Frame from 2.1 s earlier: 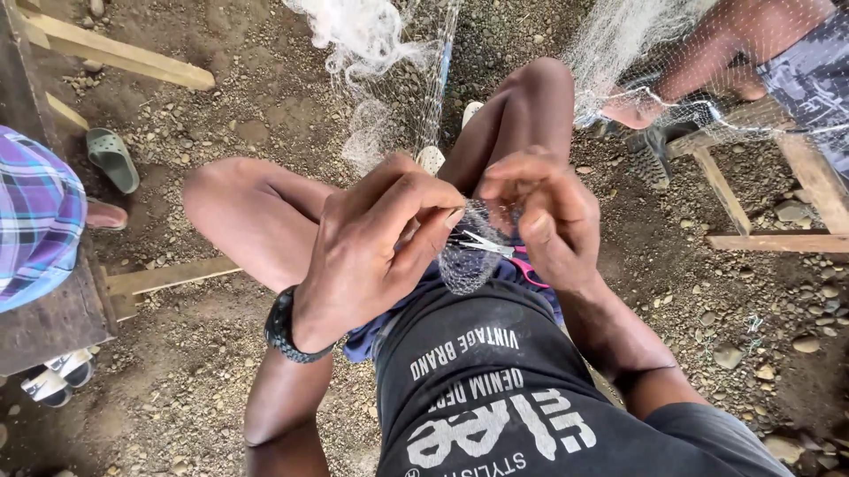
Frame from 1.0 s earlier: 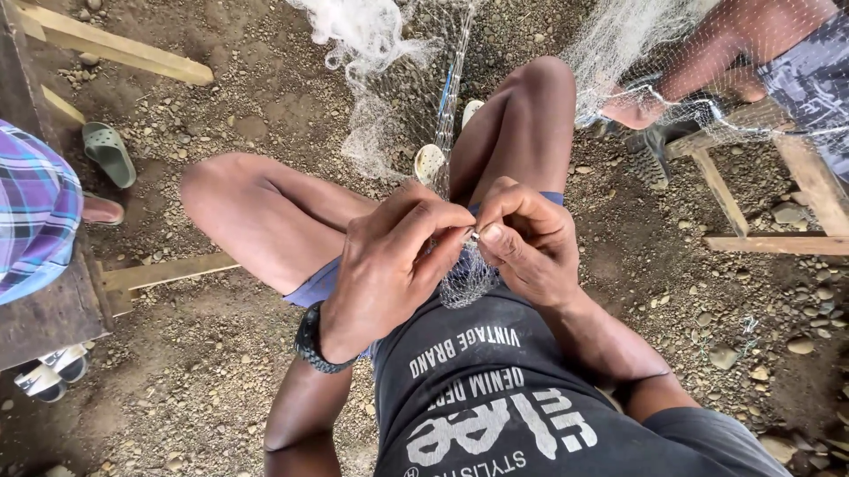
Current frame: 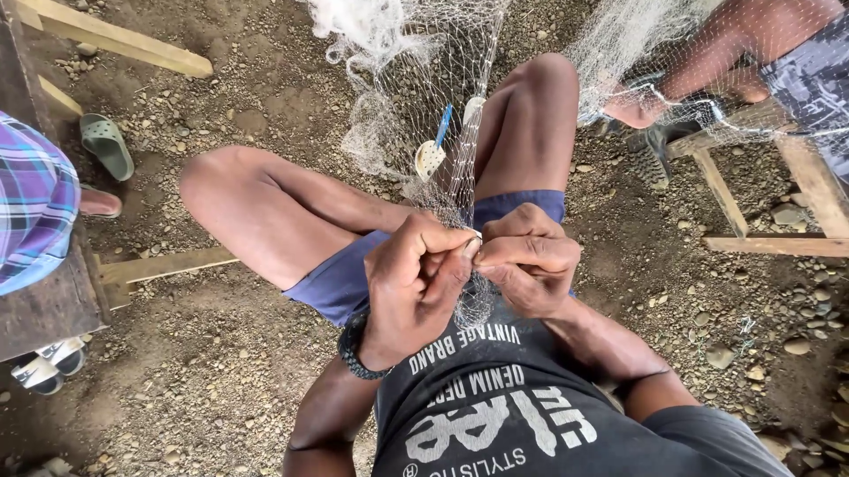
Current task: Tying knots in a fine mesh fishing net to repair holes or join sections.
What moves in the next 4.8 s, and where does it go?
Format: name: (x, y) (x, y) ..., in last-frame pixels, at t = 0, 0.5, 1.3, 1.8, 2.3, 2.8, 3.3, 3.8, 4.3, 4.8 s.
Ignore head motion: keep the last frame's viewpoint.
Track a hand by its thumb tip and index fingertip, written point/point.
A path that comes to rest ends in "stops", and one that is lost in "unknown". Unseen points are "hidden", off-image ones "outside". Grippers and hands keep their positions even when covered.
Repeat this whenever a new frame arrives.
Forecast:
fine white mesh fishing net: (451, 199) (454, 204) (456, 249) (463, 262) (465, 262) (442, 193) (445, 203) (441, 200) (474, 244) (467, 252)
left hand: (470, 247)/(471, 250) (464, 256)/(462, 264) (467, 198)/(453, 190) (469, 211)/(453, 202) (466, 213)/(464, 206) (464, 230)/(468, 232) (469, 254)/(468, 263) (465, 261)/(469, 265) (454, 199)/(452, 190) (464, 195)/(454, 190)
right hand: (476, 259)/(481, 261) (470, 279)/(480, 285) (487, 222)/(489, 191) (501, 200)/(489, 202) (489, 212)/(480, 214) (480, 248)/(476, 245) (483, 268)/(483, 272) (478, 281)/(477, 285) (549, 199)/(535, 193) (543, 204)/(486, 182)

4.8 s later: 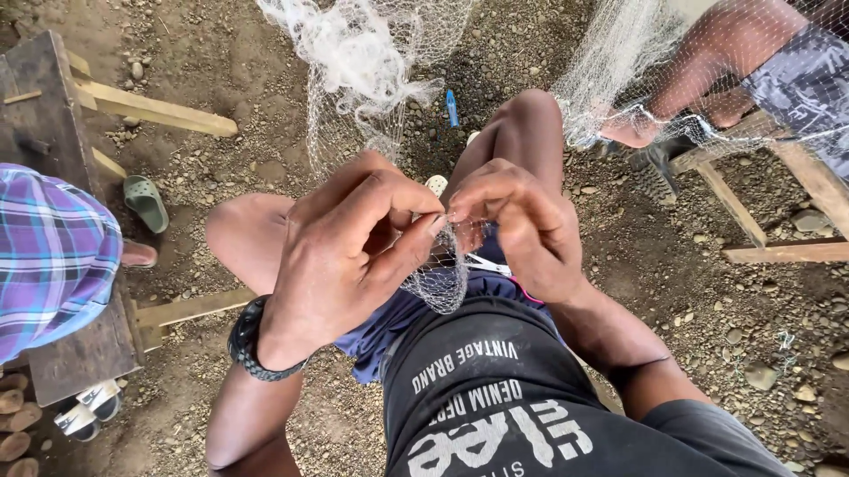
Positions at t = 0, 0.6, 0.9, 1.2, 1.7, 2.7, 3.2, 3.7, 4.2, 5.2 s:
fine white mesh fishing net: (444, 265) (454, 264) (469, 259) (474, 275) (441, 208) (471, 279) (471, 242) (469, 246) (463, 251) (438, 175)
left hand: (438, 216)/(427, 212) (441, 199)/(438, 192) (478, 242)/(476, 194) (472, 231)/(470, 222) (462, 249)/(466, 254) (475, 228)/(462, 207) (476, 187)/(474, 168) (442, 184)/(440, 186) (468, 193)/(465, 187) (476, 253)/(479, 261)
right hand: (505, 218)/(458, 204) (469, 226)/(465, 221) (502, 220)/(488, 221) (497, 234)/(488, 235) (481, 266)/(479, 272) (522, 246)/(522, 250) (549, 197)/(500, 150) (498, 188)/(485, 176) (494, 197)/(486, 194) (486, 261)/(497, 274)

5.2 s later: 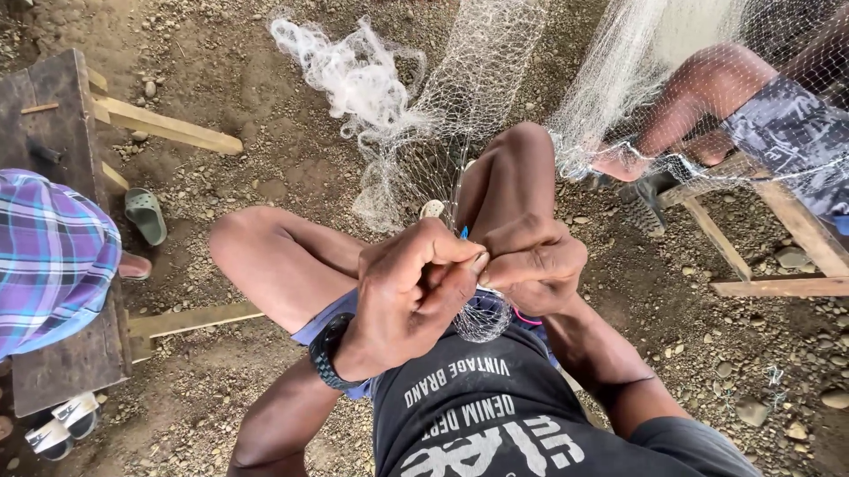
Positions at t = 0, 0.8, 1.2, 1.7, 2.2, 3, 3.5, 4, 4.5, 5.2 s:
fine white mesh fishing net: (440, 192) (479, 233) (469, 241) (468, 247) (466, 262) (433, 173) (430, 177) (474, 226) (460, 242) (464, 245)
left hand: (474, 264)/(477, 271) (476, 167)/(471, 166) (473, 193)/(464, 178) (467, 214)/(468, 169) (470, 203)/(473, 196) (475, 238)/(474, 236) (466, 250)/(469, 242) (464, 160)/(455, 151) (478, 185)/(470, 167) (484, 201)/(477, 175)
right hand: (482, 275)/(493, 288) (560, 189)/(528, 163) (497, 194)/(498, 189) (505, 197)/(490, 188) (493, 212)/(485, 213) (477, 252)/(480, 257) (484, 260)/(487, 278) (538, 189)/(537, 187) (497, 188)/(494, 179) (502, 200)/(495, 188)

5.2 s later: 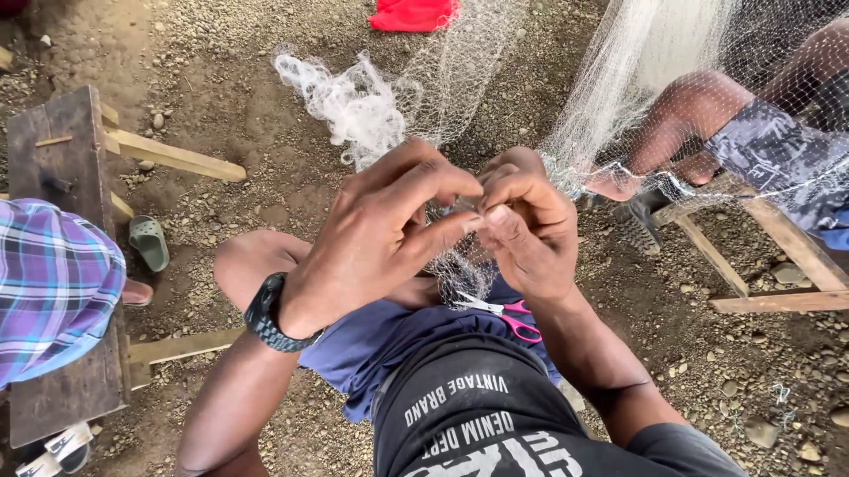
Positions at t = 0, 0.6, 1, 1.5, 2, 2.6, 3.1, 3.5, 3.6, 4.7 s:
fine white mesh fishing net: (459, 261) (463, 286) (422, 187) (459, 277) (462, 248) (458, 270) (454, 270) (452, 289) (457, 291) (439, 188)
left hand: (477, 219)/(470, 195) (457, 222)/(457, 228) (475, 262)/(467, 278) (471, 235)/(461, 202) (463, 192)/(459, 185) (444, 206)/(437, 207) (465, 217)/(457, 214) (454, 221)/(446, 225) (455, 225)/(447, 233) (463, 264)/(460, 276)
right hand: (493, 218)/(486, 208) (480, 244)/(478, 237) (495, 279)/(487, 277) (514, 257)/(515, 258) (515, 217)/(489, 181) (491, 199)/(482, 200) (486, 214)/(476, 217) (471, 241)/(466, 233) (471, 243)/(467, 237) (480, 282)/(478, 281)

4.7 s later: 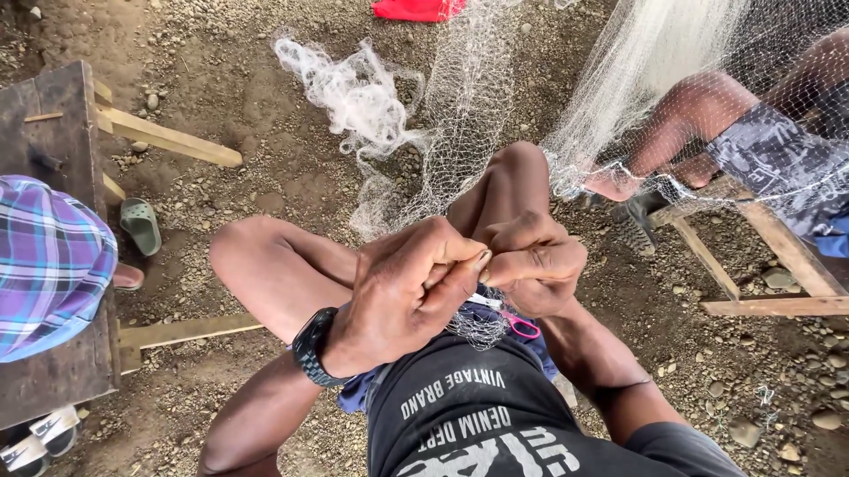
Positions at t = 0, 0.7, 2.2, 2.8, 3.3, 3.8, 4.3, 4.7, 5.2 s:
fine white mesh fishing net: (448, 179) (453, 179) (460, 180) (445, 168) (450, 169) (450, 180) (434, 274) (471, 257) (480, 230)
left hand: (471, 257)/(468, 270) (476, 260)/(468, 279) (460, 258)/(473, 262) (458, 238)/(467, 235) (470, 247)/(480, 249) (462, 241)/(450, 240) (450, 223)/(442, 217) (479, 206)/(492, 162) (509, 181)/(507, 162)
right hand: (486, 276)/(485, 275) (491, 276)/(489, 277) (477, 236)/(480, 236) (482, 239)/(477, 226) (481, 226)/(483, 228) (535, 204)/(535, 211) (487, 235)/(460, 205) (521, 249)/(511, 247) (563, 218)/(537, 184)

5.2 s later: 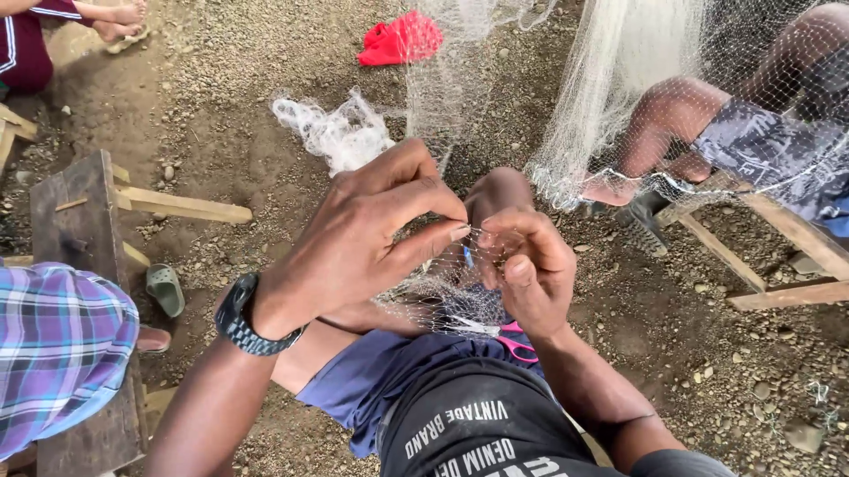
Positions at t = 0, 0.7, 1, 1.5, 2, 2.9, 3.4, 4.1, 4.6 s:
fine white mesh fishing net: (438, 281) (458, 290) (455, 294) (451, 303) (440, 213) (438, 208) (441, 287) (435, 300) (430, 302)
left hand: (458, 234)/(452, 217) (437, 251)/(434, 251) (435, 250)/(451, 234) (455, 247)/(458, 247) (452, 268)/(450, 280) (463, 265)/(454, 260) (446, 214)/(437, 212) (429, 230)/(423, 233) (438, 240)/(437, 234)
right hand: (515, 261)/(491, 230) (487, 239)/(479, 241) (475, 240)/(469, 238) (478, 263)/(470, 255) (473, 278)/(470, 279) (495, 273)/(493, 279) (510, 225)/(477, 193) (465, 229)/(456, 230) (463, 249)/(453, 246)

